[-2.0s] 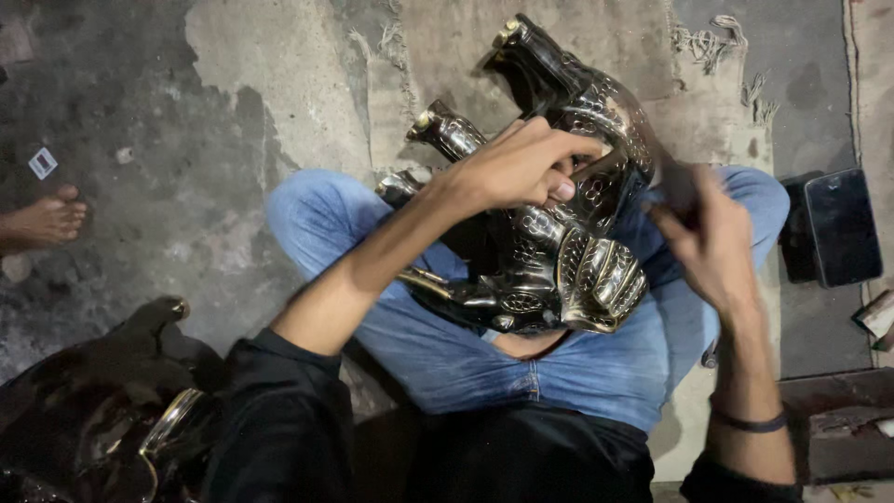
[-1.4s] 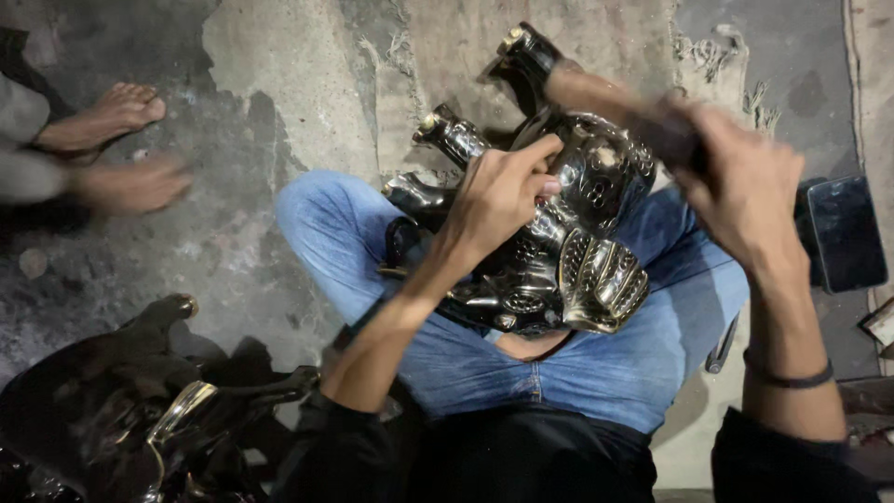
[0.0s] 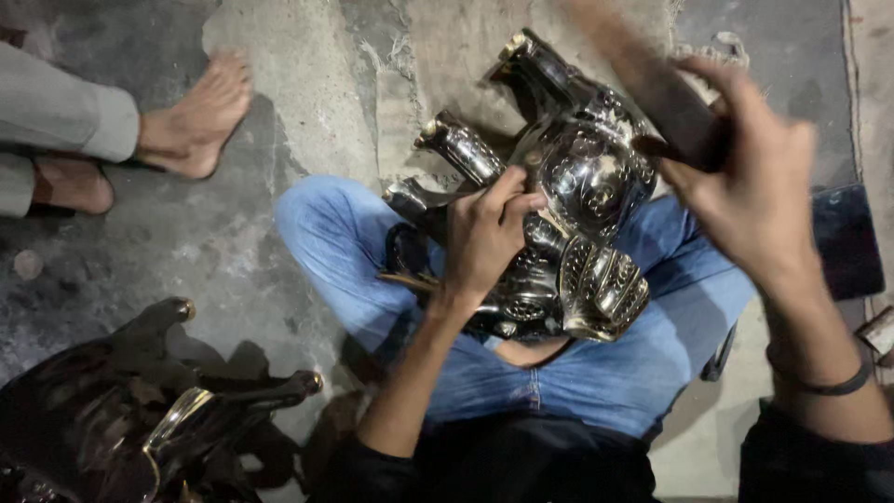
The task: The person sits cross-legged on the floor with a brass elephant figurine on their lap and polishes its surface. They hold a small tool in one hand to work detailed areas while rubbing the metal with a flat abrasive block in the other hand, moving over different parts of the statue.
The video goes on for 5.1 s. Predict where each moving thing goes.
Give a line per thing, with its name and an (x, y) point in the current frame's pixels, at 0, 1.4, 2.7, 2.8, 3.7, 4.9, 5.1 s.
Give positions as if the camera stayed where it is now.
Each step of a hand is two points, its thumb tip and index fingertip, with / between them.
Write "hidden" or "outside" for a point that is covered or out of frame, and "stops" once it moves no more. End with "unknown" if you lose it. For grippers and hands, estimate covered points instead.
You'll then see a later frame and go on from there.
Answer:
flat dark wooden stick: (657, 87) (682, 141) (797, 280) (857, 398) (749, 92) (507, 106) (506, 149)
small metal chisel: (525, 187) (572, 172) (560, 136) (545, 129) (570, 172) (504, 206) (503, 210)
left hand: (537, 188)/(537, 186) (564, 190)/(581, 149) (568, 166)/(572, 146) (556, 164)/(553, 140) (553, 197)/(575, 157) (515, 202)/(512, 195) (521, 204)/(512, 200)
right hand: (642, 141)/(681, 52) (666, 202)/(709, 109) (750, 273)/(810, 234) (822, 322)/(889, 303) (658, 154)/(674, 148) (588, 138)/(551, 91) (573, 139)/(545, 104)

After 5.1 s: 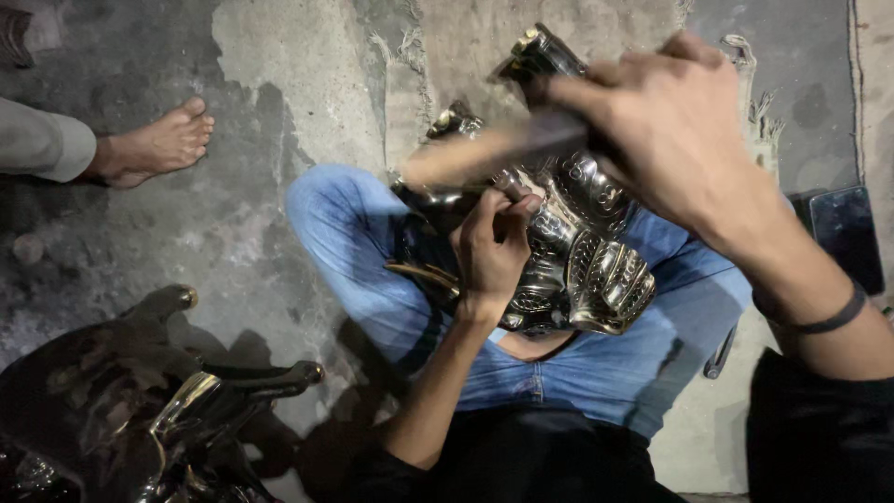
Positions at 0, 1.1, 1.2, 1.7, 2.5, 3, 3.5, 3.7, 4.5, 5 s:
flat dark wooden stick: (517, 142) (670, 100) (627, 144) (640, 150) (689, 172) (645, 203) (734, 170) (744, 140) (538, 148) (514, 146)
small metal chisel: (511, 204) (554, 174) (557, 177) (569, 176) (582, 187) (585, 199) (516, 166) (516, 181) (522, 186) (504, 198)
left hand: (529, 198)/(520, 195) (551, 186)/(554, 156) (555, 189)/(556, 156) (560, 192)/(569, 158) (567, 212)/(595, 173) (560, 211)/(590, 200) (524, 182)/(527, 173) (532, 196)/(531, 188) (523, 192)/(530, 199) (519, 202)/(510, 208)
right hand: (584, 134)/(558, 98) (687, 160)/(671, 112) (681, 174)/(668, 133) (666, 188)/(671, 152) (645, 208)/(664, 188) (657, 238)/(674, 197) (680, 223)/(735, 198) (685, 191)/(728, 163) (613, 137)/(570, 93) (588, 129)/(522, 80)

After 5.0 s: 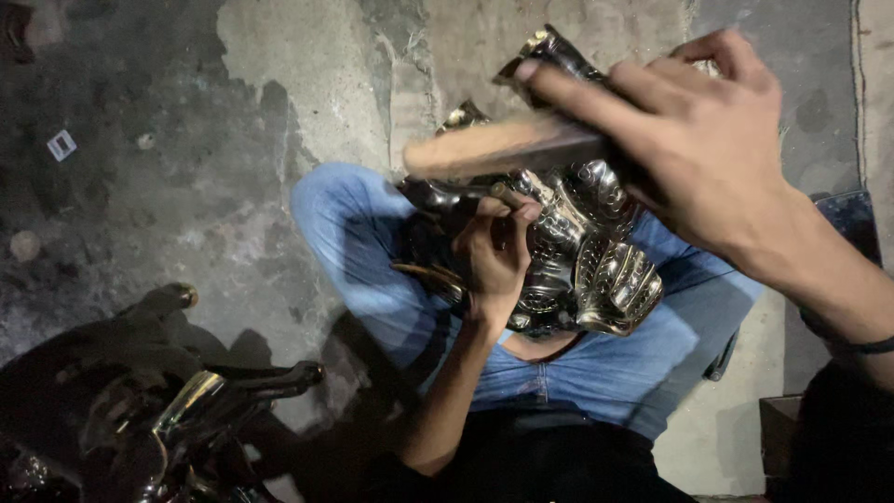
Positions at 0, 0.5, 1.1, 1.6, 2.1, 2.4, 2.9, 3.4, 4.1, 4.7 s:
flat dark wooden stick: (524, 145) (546, 154) (510, 181) (573, 161) (641, 156) (741, 129) (770, 186) (785, 240) (848, 349) (652, 153)
small metal chisel: (511, 198) (512, 202) (517, 209) (534, 200) (561, 190) (576, 188) (584, 202) (589, 220) (523, 153) (516, 200)
left hand: (526, 202)/(517, 208) (532, 207)/(525, 209) (529, 213)/(533, 209) (529, 200)/(536, 205) (553, 196)/(562, 179) (563, 207)/(572, 179) (579, 222)/(587, 198) (564, 222)/(583, 207) (535, 169)/(538, 165) (530, 208)/(532, 208)
right hand: (598, 130)/(535, 79) (616, 166)/(567, 111) (623, 139)/(546, 115) (665, 125)/(594, 102) (689, 193)/(669, 119) (694, 205)/(712, 130) (696, 236)/(751, 193) (693, 248)/(759, 224) (810, 331)/outside (625, 193)/(655, 152)

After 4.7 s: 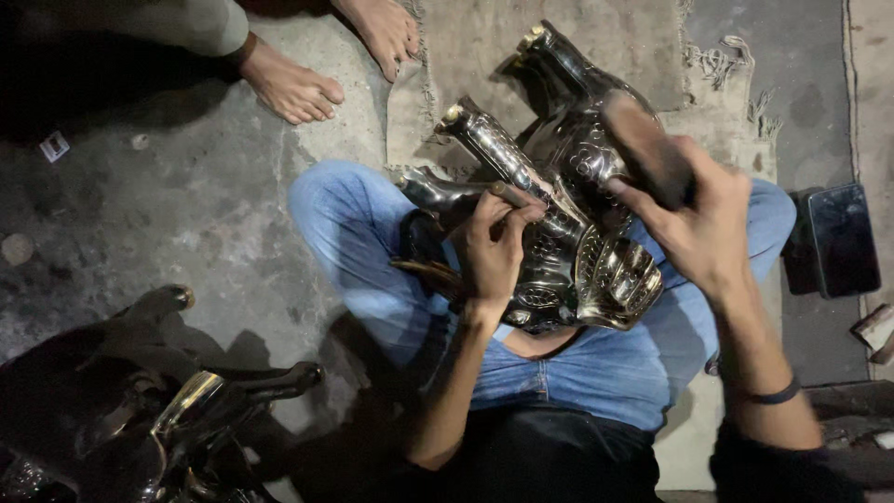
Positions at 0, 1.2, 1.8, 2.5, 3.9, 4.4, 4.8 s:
flat dark wooden stick: (648, 148) (513, 182) (593, 158) (768, 316) (685, 250) (743, 234) (724, 209)
small metal chisel: (514, 197) (515, 212) (481, 204) (630, 245) (604, 217) (514, 196) (525, 197)
left hand: (528, 205)/(530, 205) (528, 218)/(533, 215) (501, 207)/(490, 200) (595, 251)/(628, 245) (574, 229)/(604, 204) (533, 211)/(528, 205) (542, 208)/(537, 201)
right hand: (622, 188)/(651, 148) (587, 141)/(512, 125) (627, 197)/(609, 125) (715, 302)/(743, 300) (658, 290)/(720, 242) (672, 280)/(711, 267) (669, 261)/(708, 240)

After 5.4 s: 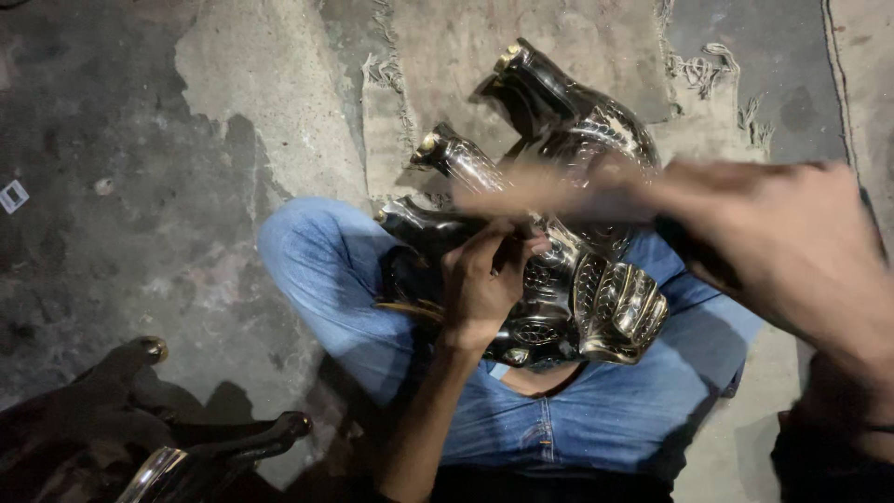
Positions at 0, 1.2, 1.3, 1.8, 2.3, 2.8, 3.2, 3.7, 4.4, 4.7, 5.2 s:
flat dark wooden stick: (573, 196) (691, 141) (665, 173) (800, 198) (676, 242) (706, 284) (676, 270) (697, 287) (734, 460) (755, 421) (784, 366)
small metal chisel: (529, 232) (563, 217) (565, 226) (590, 235) (585, 245) (592, 257) (589, 253) (583, 272) (494, 176) (471, 163) (482, 163)
left hand: (534, 235)/(530, 231) (556, 228)/(564, 207) (560, 234)/(570, 216) (562, 248)/(577, 251) (553, 245)/(584, 237) (555, 266)/(584, 246) (564, 275)/(586, 256) (541, 274)/(588, 261) (503, 187)/(513, 187) (491, 181)/(494, 175) (501, 183)/(502, 171)
right hand: (650, 224)/(613, 147) (666, 217)/(703, 102) (674, 257)/(666, 163) (702, 273)/(802, 205) (684, 287)/(734, 208) (670, 312)/(708, 237) (665, 309)/(733, 249) (662, 315)/(726, 270) (692, 459)/(755, 409) outside outside/(767, 494)

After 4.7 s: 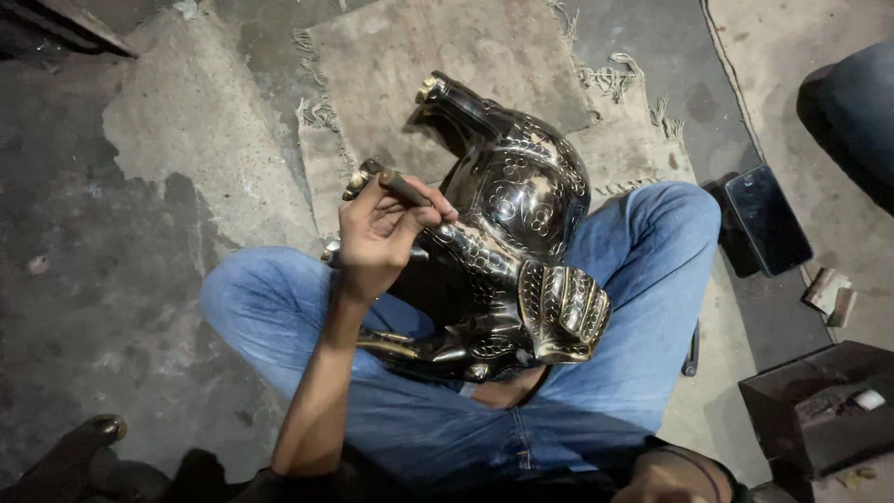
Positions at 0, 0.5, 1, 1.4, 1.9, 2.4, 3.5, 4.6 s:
flat dark wooden stick: (696, 396) (717, 339) (733, 292) (706, 272) (666, 246) (633, 249) (538, 176) (572, 208)
small metal chisel: (408, 191) (418, 190) (414, 175) (504, 244) (565, 253) (560, 249) (476, 255) (499, 245)
left hand: (430, 206)/(431, 200) (440, 206)/(438, 195) (443, 194)/(437, 179) (518, 256)/(534, 215) (530, 264)/(566, 245) (531, 260)/(567, 233) (483, 264)/(483, 258) (502, 249)/(510, 246)
right hand: outside/(716, 481) outside/(712, 464) (683, 330)/(675, 269) (639, 321)/(660, 275) (625, 296)/(674, 259) (631, 287)/(659, 214) (577, 203)/(578, 147) (645, 225)/(601, 169)

